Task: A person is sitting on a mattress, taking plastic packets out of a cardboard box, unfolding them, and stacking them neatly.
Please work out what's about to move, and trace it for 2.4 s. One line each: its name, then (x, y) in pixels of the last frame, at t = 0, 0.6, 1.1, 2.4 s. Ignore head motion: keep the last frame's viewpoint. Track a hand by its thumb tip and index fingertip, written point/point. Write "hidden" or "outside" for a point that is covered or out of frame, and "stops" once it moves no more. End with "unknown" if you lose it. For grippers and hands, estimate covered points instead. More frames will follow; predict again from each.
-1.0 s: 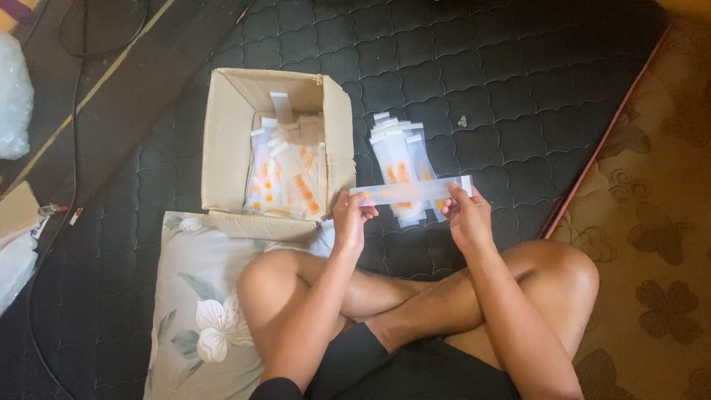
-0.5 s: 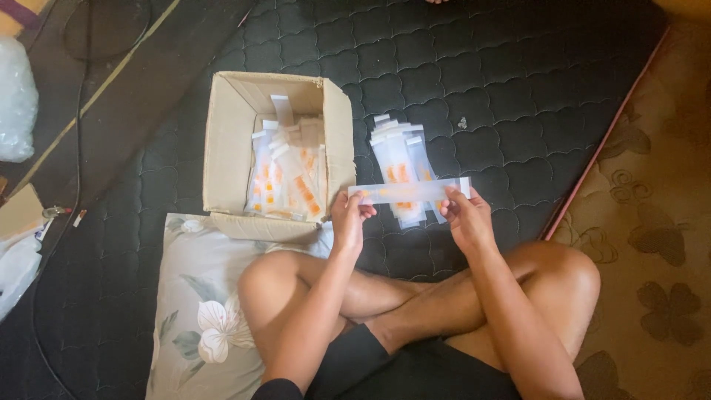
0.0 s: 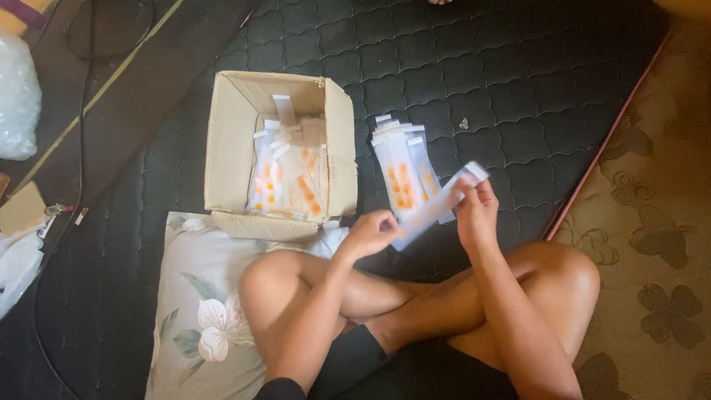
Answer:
long translucent plastic packet with orange print: (439, 207) (412, 220) (393, 213) (395, 216)
left hand: (401, 235)/(396, 231) (403, 211)/(403, 208) (380, 189)/(381, 188) (382, 191)/(382, 190)
right hand: (461, 180)/(460, 177) (409, 207)/(413, 200) (404, 258)/(400, 252) (406, 264)/(396, 254)

